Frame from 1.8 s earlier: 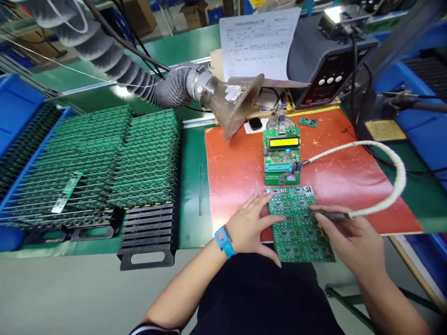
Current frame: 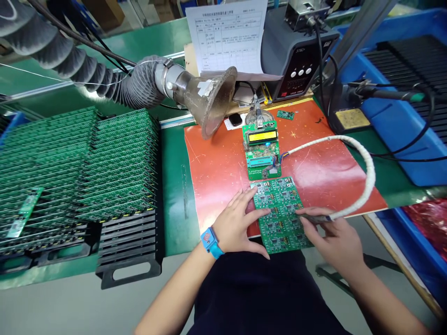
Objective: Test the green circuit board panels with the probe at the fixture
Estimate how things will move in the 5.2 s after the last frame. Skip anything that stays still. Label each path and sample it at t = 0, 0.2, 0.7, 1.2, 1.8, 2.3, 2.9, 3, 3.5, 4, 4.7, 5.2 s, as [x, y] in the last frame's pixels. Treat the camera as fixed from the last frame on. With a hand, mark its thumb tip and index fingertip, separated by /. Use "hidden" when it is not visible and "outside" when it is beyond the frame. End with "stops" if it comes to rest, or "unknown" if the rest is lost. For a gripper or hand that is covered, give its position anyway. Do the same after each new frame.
test probe with white wrapped cable: [318, 219] [318, 218] [319, 218] [319, 217] [317, 218] [317, 217] [317, 218] [319, 218] [328, 230] [326, 234] stops
left hand: [269, 263]/[270, 210] [269, 262]/[269, 210] [270, 262]/[270, 210] [274, 269]/[282, 214] [275, 273]/[277, 209] [283, 262]/[278, 205] [270, 267]/[272, 208] stops
right hand: [303, 220]/[304, 215] [303, 221]/[304, 214] [305, 221]/[305, 215] [305, 221]/[303, 213] [304, 220]/[303, 214] [305, 220]/[304, 214] [304, 221]/[304, 214] [304, 221]/[303, 213] [315, 234]/[316, 227] [311, 237]/[310, 229] [310, 236]/[309, 233] [310, 236]/[309, 234]

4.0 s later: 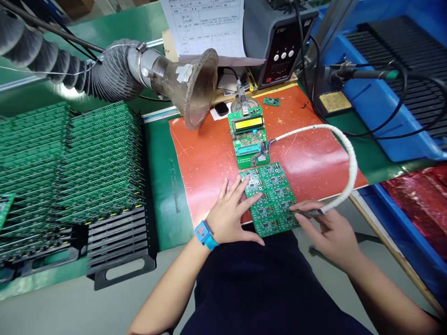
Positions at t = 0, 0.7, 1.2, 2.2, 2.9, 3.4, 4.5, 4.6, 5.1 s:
test probe with white wrapped cable: [312, 213] [311, 215] [310, 214] [312, 216] [311, 219] [312, 216] [289, 224] stops
right hand: [299, 218]/[298, 210] [298, 217]/[297, 213] [298, 217]/[296, 214] [300, 219]/[298, 216] [300, 220]/[298, 218] [299, 219]/[299, 216] [275, 226]/[273, 222] stops

